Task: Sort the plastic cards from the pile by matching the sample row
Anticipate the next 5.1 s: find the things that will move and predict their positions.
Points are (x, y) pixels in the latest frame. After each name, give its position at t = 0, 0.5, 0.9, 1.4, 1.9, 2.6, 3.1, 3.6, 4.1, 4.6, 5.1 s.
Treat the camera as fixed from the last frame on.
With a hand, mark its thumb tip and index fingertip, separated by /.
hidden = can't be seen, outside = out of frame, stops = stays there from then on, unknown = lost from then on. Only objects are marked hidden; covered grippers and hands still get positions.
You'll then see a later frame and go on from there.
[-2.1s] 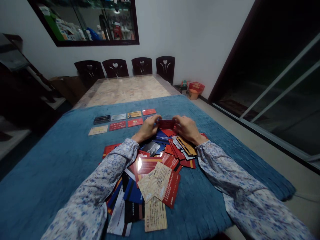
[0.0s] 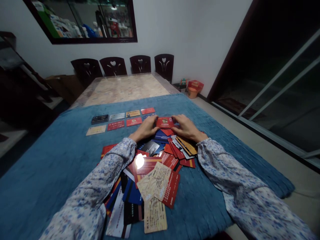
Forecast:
red plastic card: (165, 123) (164, 123) (159, 123) (143, 121) (132, 121) stops
left hand: (158, 127)/(160, 120) (156, 127)/(159, 123) (152, 127)/(154, 122) (138, 127)/(139, 121) (129, 127)/(130, 120) (129, 128)/(129, 123) (129, 128)/(129, 125) (129, 128)/(129, 125) (129, 128)/(130, 123) (132, 124)/(134, 121) (146, 130)/(150, 124)
right hand: (171, 128)/(169, 119) (170, 128)/(169, 122) (166, 128)/(164, 120) (153, 126)/(150, 120) (143, 125)/(141, 118) (142, 126)/(141, 120) (142, 127)/(141, 122) (142, 126)/(141, 123) (141, 126)/(141, 119) (153, 116)/(151, 116) (161, 121)/(159, 122)

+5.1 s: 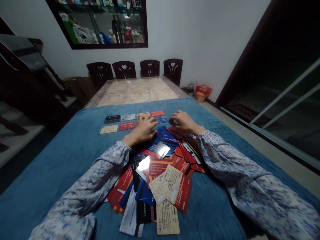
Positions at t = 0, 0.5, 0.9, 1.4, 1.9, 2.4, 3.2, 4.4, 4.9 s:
dark blue plastic card: (169, 137) (169, 137) (169, 137) (169, 140) (166, 141) (166, 142) (165, 143) (166, 134) (166, 133)
left hand: (156, 131)/(160, 126) (164, 139)/(169, 134) (167, 146)/(171, 139) (163, 145)/(168, 140) (160, 145)/(164, 141) (158, 146)/(161, 144) (158, 143)/(160, 147) (154, 137)/(162, 132) (154, 135)/(161, 131)
right hand: (171, 123)/(169, 125) (174, 131)/(172, 131) (173, 135)/(172, 135) (172, 140)/(170, 138) (170, 145)/(168, 141) (171, 147)/(168, 141) (171, 142)/(168, 142) (174, 138)/(168, 130) (175, 137)/(168, 129)

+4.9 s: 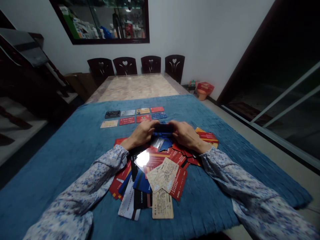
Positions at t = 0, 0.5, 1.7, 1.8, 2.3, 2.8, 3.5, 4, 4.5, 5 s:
dark blue plastic card: (164, 128) (164, 127) (165, 125) (165, 125) (164, 124) (164, 116) (159, 112) stops
left hand: (153, 130)/(160, 126) (153, 128)/(160, 124) (154, 131)/(159, 121) (155, 131)/(159, 121) (155, 130)/(160, 120) (155, 126)/(158, 116) (155, 121)/(155, 114) (154, 120)/(154, 116) stops
right hand: (173, 132)/(167, 125) (173, 131)/(168, 123) (170, 130)/(169, 122) (170, 131)/(169, 122) (171, 129)/(167, 118) (170, 124)/(165, 114) (169, 119)/(162, 111) (167, 119)/(161, 113) stops

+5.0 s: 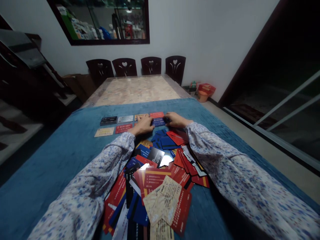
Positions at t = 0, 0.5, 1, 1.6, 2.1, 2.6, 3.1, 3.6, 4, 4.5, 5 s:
left hand: (153, 127)/(153, 124) (154, 127)/(154, 124) (154, 126)/(156, 125) (153, 127)/(156, 127) (153, 126)/(156, 126) (155, 126)/(158, 125) (165, 129)/(170, 125) (171, 134)/(175, 132) (172, 134)/(175, 134) (172, 135)/(173, 139) (172, 134)/(172, 136)
right hand: (166, 125)/(162, 121) (166, 125)/(163, 121) (166, 125)/(162, 120) (167, 125)/(164, 122) (175, 121)/(171, 119) (186, 122)/(183, 124) (190, 129)/(187, 130) (185, 135)/(185, 133) (183, 138)/(184, 137) stops

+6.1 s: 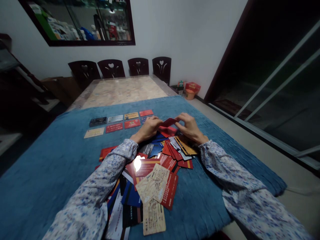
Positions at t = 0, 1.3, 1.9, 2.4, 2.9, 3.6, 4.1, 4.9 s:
red plastic card: (169, 123) (167, 125) (167, 124) (165, 125) (165, 124) (165, 123) (165, 122) (153, 123)
left hand: (158, 125)/(163, 124) (162, 125)/(163, 127) (157, 125)/(161, 122) (156, 126)/(161, 121) (157, 127)/(161, 121) (157, 127)/(161, 119) (157, 125)/(160, 118) (146, 128)/(149, 119)
right hand: (175, 122)/(173, 123) (170, 124)/(168, 123) (176, 123)/(171, 121) (174, 124)/(170, 121) (173, 126)/(169, 121) (171, 126)/(169, 118) (170, 125)/(168, 117) (157, 127)/(158, 118)

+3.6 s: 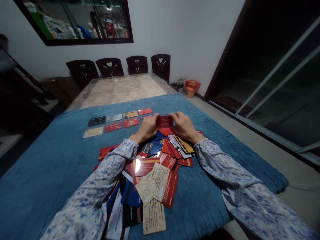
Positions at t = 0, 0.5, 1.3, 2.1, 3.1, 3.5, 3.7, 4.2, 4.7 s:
red plastic card: (165, 121) (164, 121) (152, 121) (135, 121) (131, 123) stops
left hand: (157, 125)/(160, 118) (156, 124)/(159, 117) (146, 126)/(148, 117) (129, 128)/(131, 120) (126, 128)/(128, 123) (126, 129)/(127, 125) stops
right hand: (171, 125)/(168, 116) (170, 124)/(167, 115) (156, 126)/(157, 116) (143, 125)/(140, 117) (139, 126)/(138, 121) (139, 125)/(137, 122) (139, 125)/(137, 122) stops

